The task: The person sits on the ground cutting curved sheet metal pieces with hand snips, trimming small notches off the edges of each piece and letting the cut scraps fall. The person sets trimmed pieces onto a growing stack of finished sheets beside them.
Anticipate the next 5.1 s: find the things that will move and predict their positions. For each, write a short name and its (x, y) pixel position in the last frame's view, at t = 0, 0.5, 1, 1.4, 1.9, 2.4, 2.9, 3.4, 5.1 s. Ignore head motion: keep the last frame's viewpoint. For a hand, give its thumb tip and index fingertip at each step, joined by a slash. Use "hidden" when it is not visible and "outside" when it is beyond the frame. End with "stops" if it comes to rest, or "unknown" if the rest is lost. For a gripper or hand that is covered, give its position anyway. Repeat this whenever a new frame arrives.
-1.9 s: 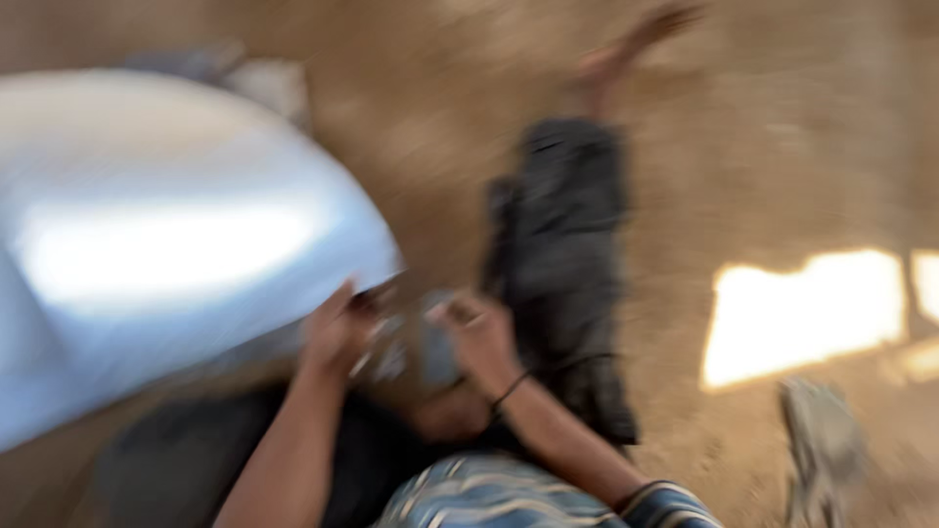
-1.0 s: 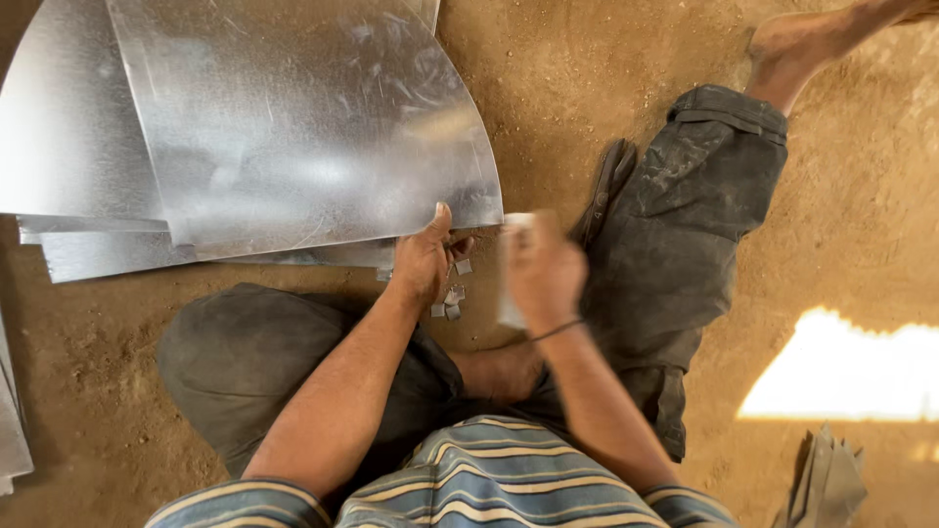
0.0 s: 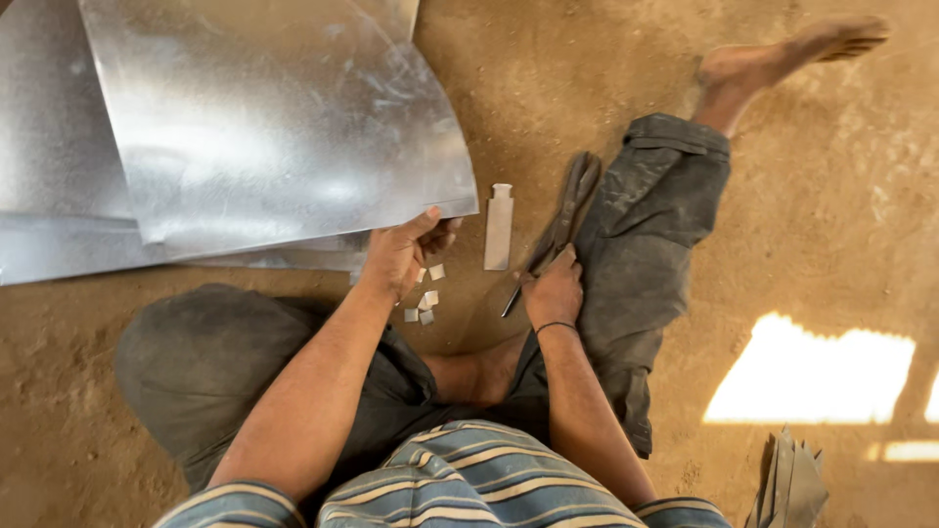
long metal hand snips: (562, 229) (645, 235) (574, 265) (488, 244) (462, 225) (456, 229) (454, 229) (457, 229) (415, 202)
fan-shaped metal sheet: (271, 110) (323, 122) (447, 150) (272, 79) (282, 129) (279, 148) (292, 159) (300, 163) hidden
left hand: (435, 207)/(436, 202) (441, 195)/(447, 181) (456, 160)/(462, 145) (441, 174)/(439, 164) (434, 178)/(438, 175) stops
right hand: (516, 275)/(572, 246) (575, 252)/(577, 249) (500, 352)/(502, 312) (478, 347)/(484, 308) (467, 332)/(477, 289) (468, 315)/(473, 312) (455, 323)/(465, 319) (454, 322)/(467, 328) (436, 306)/(436, 280)

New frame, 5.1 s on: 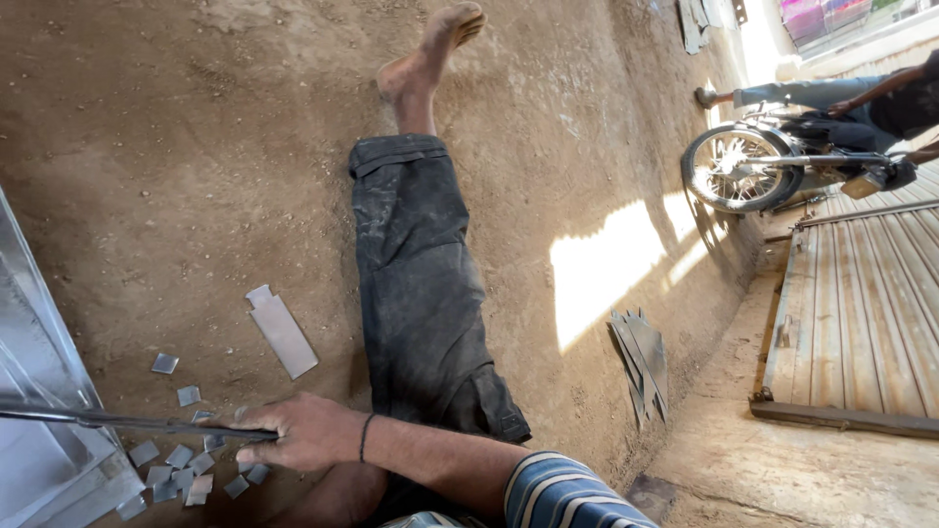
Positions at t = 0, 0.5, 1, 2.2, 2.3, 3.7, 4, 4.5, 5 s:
long metal hand snips: (95, 418) (88, 435) (78, 431) (58, 408) (57, 411) (43, 403) (41, 392) (25, 403) (236, 454)
right hand: (243, 462)/(232, 430) (207, 481)/(175, 436) (218, 476)/(200, 435) (189, 454)/(153, 409) (186, 455)/(152, 410) (193, 437)/(188, 418) (170, 426)/(190, 417) (180, 449)/(189, 431) (343, 510)/(333, 513)

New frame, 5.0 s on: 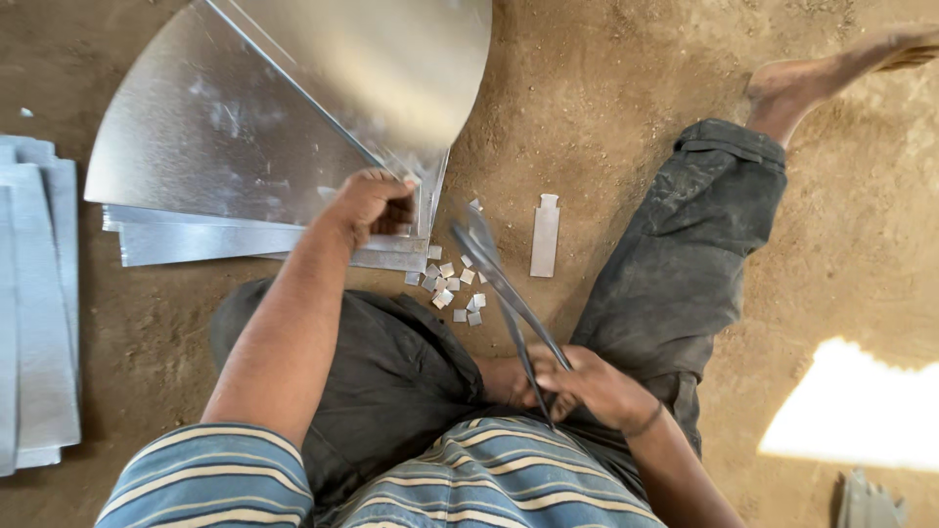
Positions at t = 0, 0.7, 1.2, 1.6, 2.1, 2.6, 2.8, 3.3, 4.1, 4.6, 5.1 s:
long metal hand snips: (500, 287) (574, 302) (575, 300) (573, 301) (572, 298) (571, 300) (573, 301) (570, 303) (568, 299) (565, 290) (572, 286)
fan-shaped metal sheet: (374, 59) (406, 56) (407, 45) (412, 52) (398, 31) (399, 60) (399, 60) (399, 60) (399, 60) (396, 29) (306, 68)
pile of small square metal scraps: (450, 283) (450, 283) (450, 283) (450, 283) (450, 283) (468, 297) (468, 296) (470, 292) (475, 303) (463, 293) (463, 293)
left hand: (410, 185)/(406, 195) (464, 227)/(437, 180) (443, 206)/(433, 180) (429, 197)/(423, 174) (414, 189)/(415, 133) (505, 260)/(491, 197) (509, 313)/(486, 251) (499, 318)/(449, 264) (493, 287)/(469, 258) (356, 111)/(408, 126) (75, 155)/(129, 145)
right hand: (541, 377)/(525, 378) (576, 375)/(548, 348) (571, 374)/(545, 347) (570, 374)/(543, 349) (569, 374)/(543, 348) (566, 375)/(542, 350) (567, 373)/(543, 349) (562, 371)/(538, 348) stops

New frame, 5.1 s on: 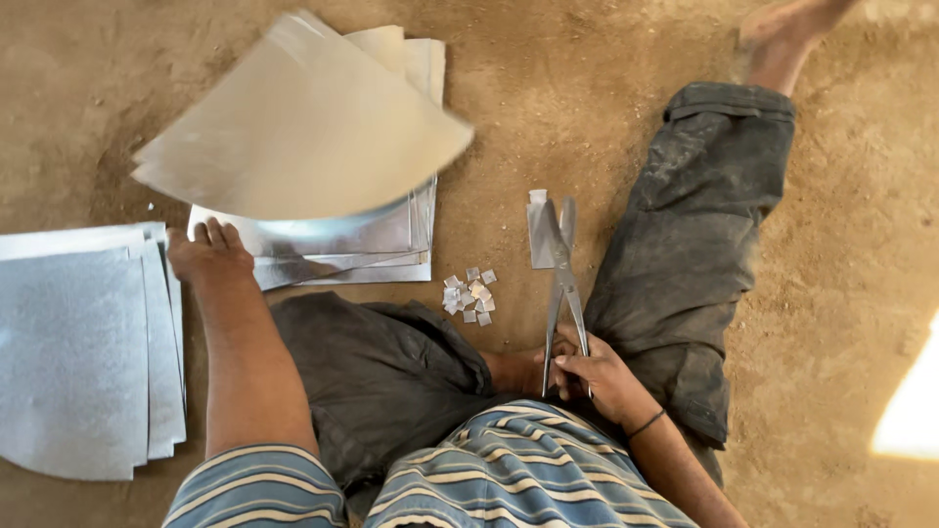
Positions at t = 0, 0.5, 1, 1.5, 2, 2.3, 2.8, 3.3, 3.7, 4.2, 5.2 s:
long metal hand snips: (565, 273) (523, 269) (488, 268) (457, 234) (459, 235) (459, 240) (460, 246) (452, 254) (489, 288) (451, 241) (529, 300)
fan-shaped metal sheet: (301, 129) (281, 174) (302, 191) (327, 198) (331, 203) (329, 200) (331, 204) (324, 199) (324, 198) (323, 202) (331, 192)
left hand: (157, 223)/(195, 212) (397, 228)/(414, 233) (387, 223)/(392, 230) (400, 208)/(407, 213) (397, 208)/(404, 216) (397, 214)/(405, 219) (399, 217)/(406, 223) (395, 211)/(399, 222) (387, 211)/(396, 224) (390, 212)/(397, 223) (430, 216)/(437, 223)
right hand: (559, 359)/(543, 342) (539, 353)/(540, 317) (515, 345)/(519, 311) (483, 315)/(488, 278) (479, 309)/(488, 304) (475, 318)/(482, 326) (477, 322)/(484, 330) (476, 336)/(477, 311) (513, 368)/(508, 330) (470, 314)/(477, 293) (558, 378)/(554, 376)

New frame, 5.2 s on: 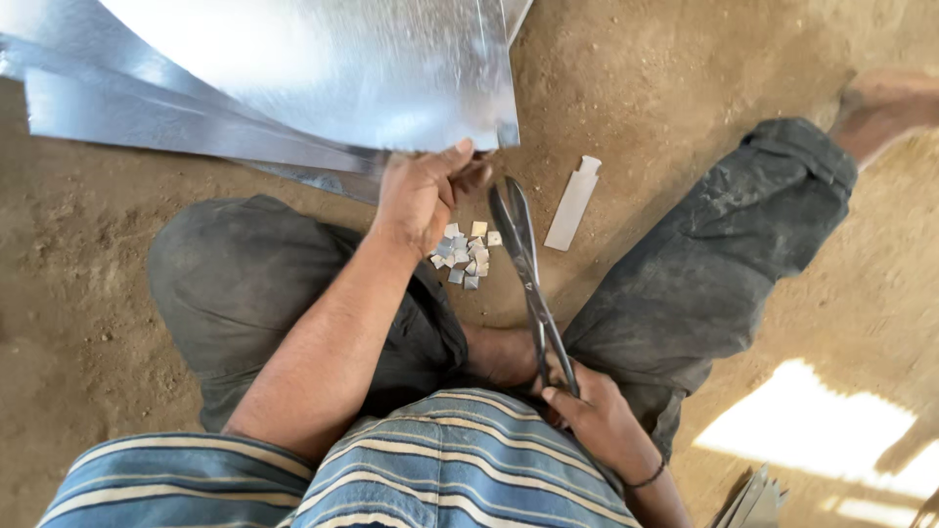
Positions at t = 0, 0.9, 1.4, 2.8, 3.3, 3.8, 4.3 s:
long metal hand snips: (533, 289) (538, 268) (441, 151) (433, 130) (428, 126) (480, 251) (568, 326)
fan-shaped metal sheet: (352, 62) (437, 81) (377, 58) (392, 69) (400, 42) (412, 7) outside
left hand: (467, 148)/(470, 159) (430, 125)/(435, 125) (367, 72)/(376, 87) (368, 65)/(385, 94) (364, 47)/(371, 75) (365, 69)/(388, 108) (475, 235)/(461, 237)
right hand: (544, 391)/(534, 381) (541, 369)/(538, 341) (492, 256)/(484, 220) (467, 224)/(485, 233) (462, 219)/(483, 225) (500, 364)/(501, 362) (560, 407)/(550, 375)

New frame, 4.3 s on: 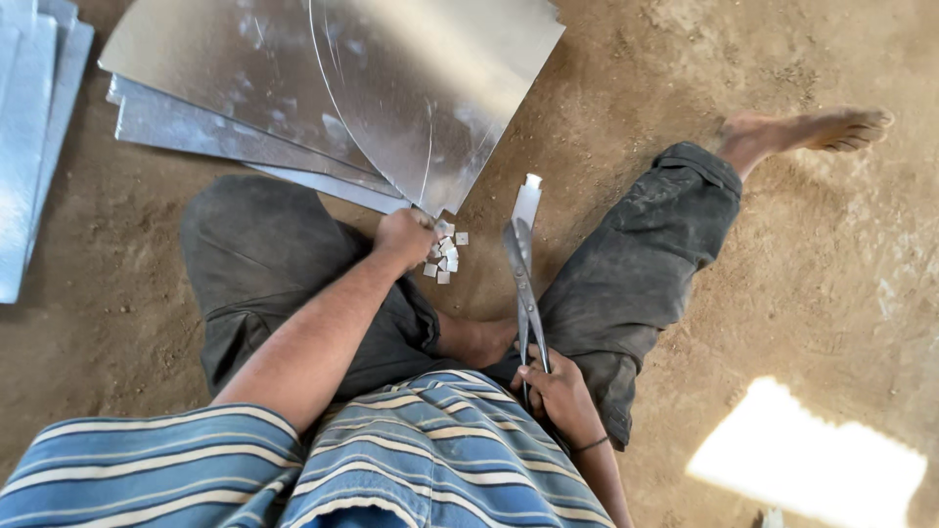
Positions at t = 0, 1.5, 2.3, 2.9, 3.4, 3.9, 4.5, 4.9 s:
long metal hand snips: (524, 290) (487, 282) (485, 270) stops
small notched metal marking gauge: (525, 210) (525, 210) (522, 214) (463, 269) (403, 278) (378, 172) (397, 316) (516, 271)
fan-shaped metal sheet: (242, 66) (242, 66) outside (220, 207) (134, 193) (100, 188) (99, 216) (73, 196)
left hand: (446, 234)/(435, 237) (297, 131)/(305, 139) (267, 54)/(281, 66) (356, 275)/(372, 263) (364, 279)/(384, 270) (362, 278)/(385, 271) (341, 256)/(385, 258) (337, 255)/(376, 246)
right hand: (526, 370)/(517, 349) (485, 343)/(482, 349) (517, 212)/(546, 206) (460, 276)/(458, 260) (418, 280)/(400, 276) (389, 159)/(375, 159) (381, 278)/(393, 271) (492, 219)/(511, 223)

